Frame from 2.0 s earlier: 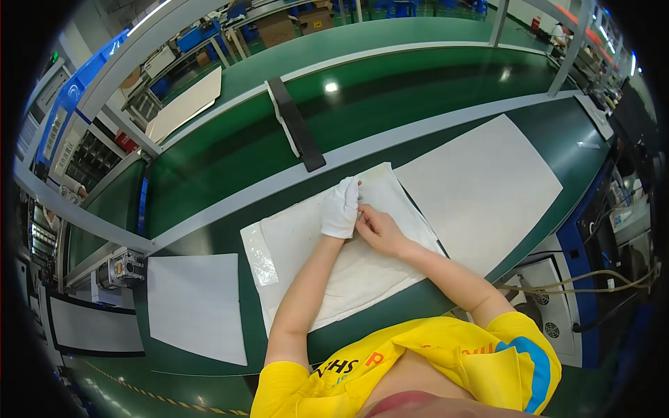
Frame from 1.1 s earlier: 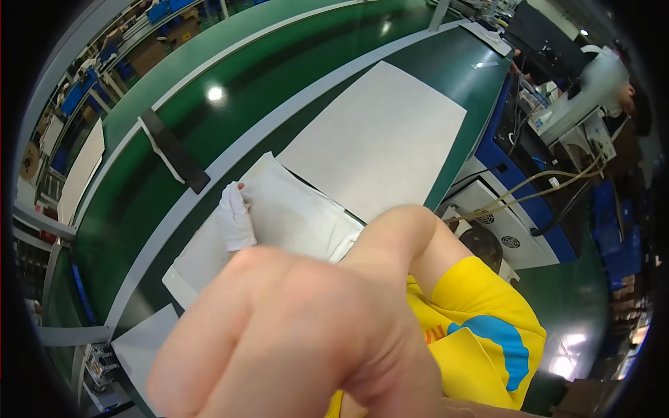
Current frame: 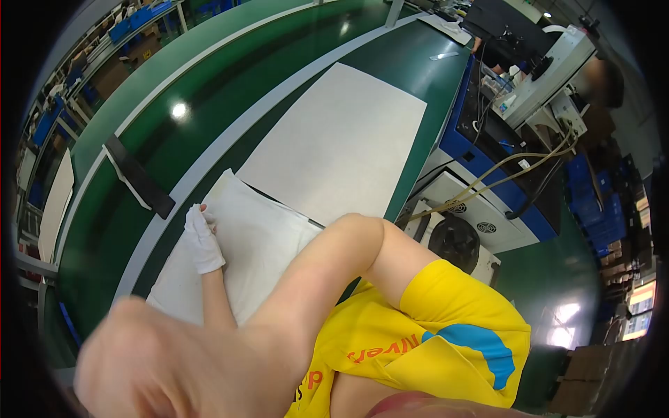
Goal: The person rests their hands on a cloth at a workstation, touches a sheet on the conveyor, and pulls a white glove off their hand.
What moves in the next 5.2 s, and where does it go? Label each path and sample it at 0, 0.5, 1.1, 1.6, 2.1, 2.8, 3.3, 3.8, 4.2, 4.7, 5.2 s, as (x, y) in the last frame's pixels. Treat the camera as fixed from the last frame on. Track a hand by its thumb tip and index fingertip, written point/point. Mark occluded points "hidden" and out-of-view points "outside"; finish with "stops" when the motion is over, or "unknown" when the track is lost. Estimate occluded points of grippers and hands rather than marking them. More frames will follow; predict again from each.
left hand: (193, 210)/(205, 208) (194, 210)/(205, 207) (194, 210)/(206, 208) (198, 211)/(208, 209) (220, 214)/(217, 210) stops

